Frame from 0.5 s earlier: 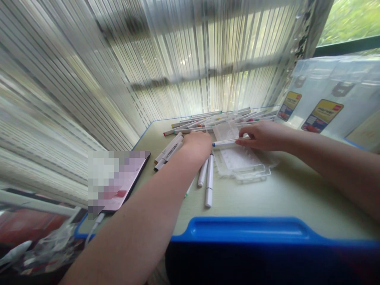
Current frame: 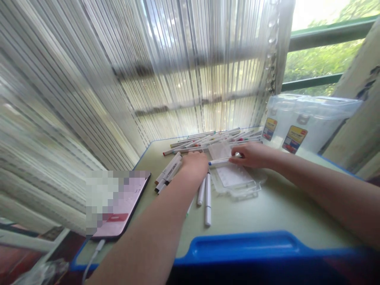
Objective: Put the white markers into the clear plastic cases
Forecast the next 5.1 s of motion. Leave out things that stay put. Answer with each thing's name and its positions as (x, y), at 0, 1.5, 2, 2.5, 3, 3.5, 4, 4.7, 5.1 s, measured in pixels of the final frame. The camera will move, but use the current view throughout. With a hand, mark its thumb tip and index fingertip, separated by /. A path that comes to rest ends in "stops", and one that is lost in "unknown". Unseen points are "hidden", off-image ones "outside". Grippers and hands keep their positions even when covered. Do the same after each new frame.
white marker with blue ends: (221, 162) (222, 162) (221, 162) (224, 161) (226, 161) (228, 161) stops
left hand: (203, 162)/(202, 158) (202, 160)/(202, 158) (202, 159)/(201, 158) (212, 154)/(213, 154) (225, 167)/(227, 167) (225, 166)/(222, 161) stops
right hand: (230, 160)/(234, 159) (230, 160)/(234, 159) (230, 160)/(234, 159) (230, 160)/(234, 159) (230, 160)/(234, 159) (230, 160)/(234, 159) (236, 151)/(233, 154) stops

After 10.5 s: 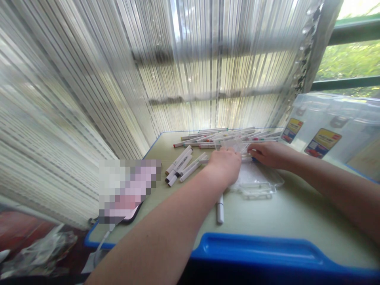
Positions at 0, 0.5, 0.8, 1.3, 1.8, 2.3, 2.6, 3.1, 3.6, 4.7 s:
left hand: (236, 164)/(236, 159) (235, 165)/(236, 159) (235, 165)/(236, 159) (236, 166)/(236, 158) (236, 165)/(236, 159) (236, 162)/(236, 159) (235, 155)/(236, 153) (245, 154)/(238, 155) (245, 158)/(238, 160) (239, 154)/(236, 156)

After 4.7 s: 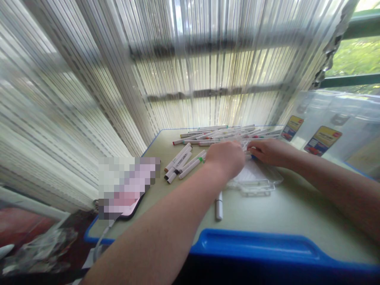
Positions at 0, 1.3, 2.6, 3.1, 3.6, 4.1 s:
white marker with blue ends: (248, 157) (251, 147) (251, 147) (251, 147) (251, 147) (245, 149)
white marker with green ends: hidden (235, 141) (240, 157) (242, 152) (239, 140) (241, 133)
left hand: (239, 152)/(235, 153) (231, 136)/(229, 134) (235, 162)/(232, 156) (236, 156)/(232, 155) (243, 146)/(239, 150) (221, 155)/(222, 151)
right hand: (249, 149)/(248, 152) (247, 150)/(248, 154) (265, 128)/(256, 139) (258, 132)/(255, 146) (244, 139)/(246, 147) (248, 138)/(244, 139)

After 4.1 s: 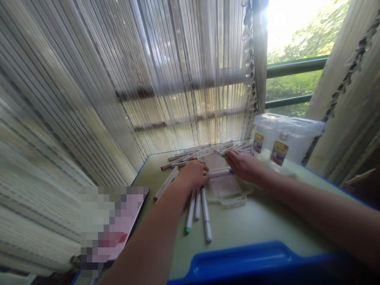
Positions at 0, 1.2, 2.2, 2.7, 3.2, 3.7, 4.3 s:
white marker with green ends: (220, 154) (218, 159) (221, 173) (222, 175) (221, 171) (228, 160) (218, 164)
left hand: (206, 175)/(208, 171) (206, 175)/(206, 171) (209, 175)/(207, 175) (207, 178)/(208, 176) (209, 174)/(210, 169) (225, 178)/(222, 171) (211, 172)/(207, 171)
right hand: (226, 158)/(224, 158) (221, 165)/(216, 164) (230, 173)/(221, 171) (230, 174)/(226, 174) (226, 174)/(224, 173) unknown

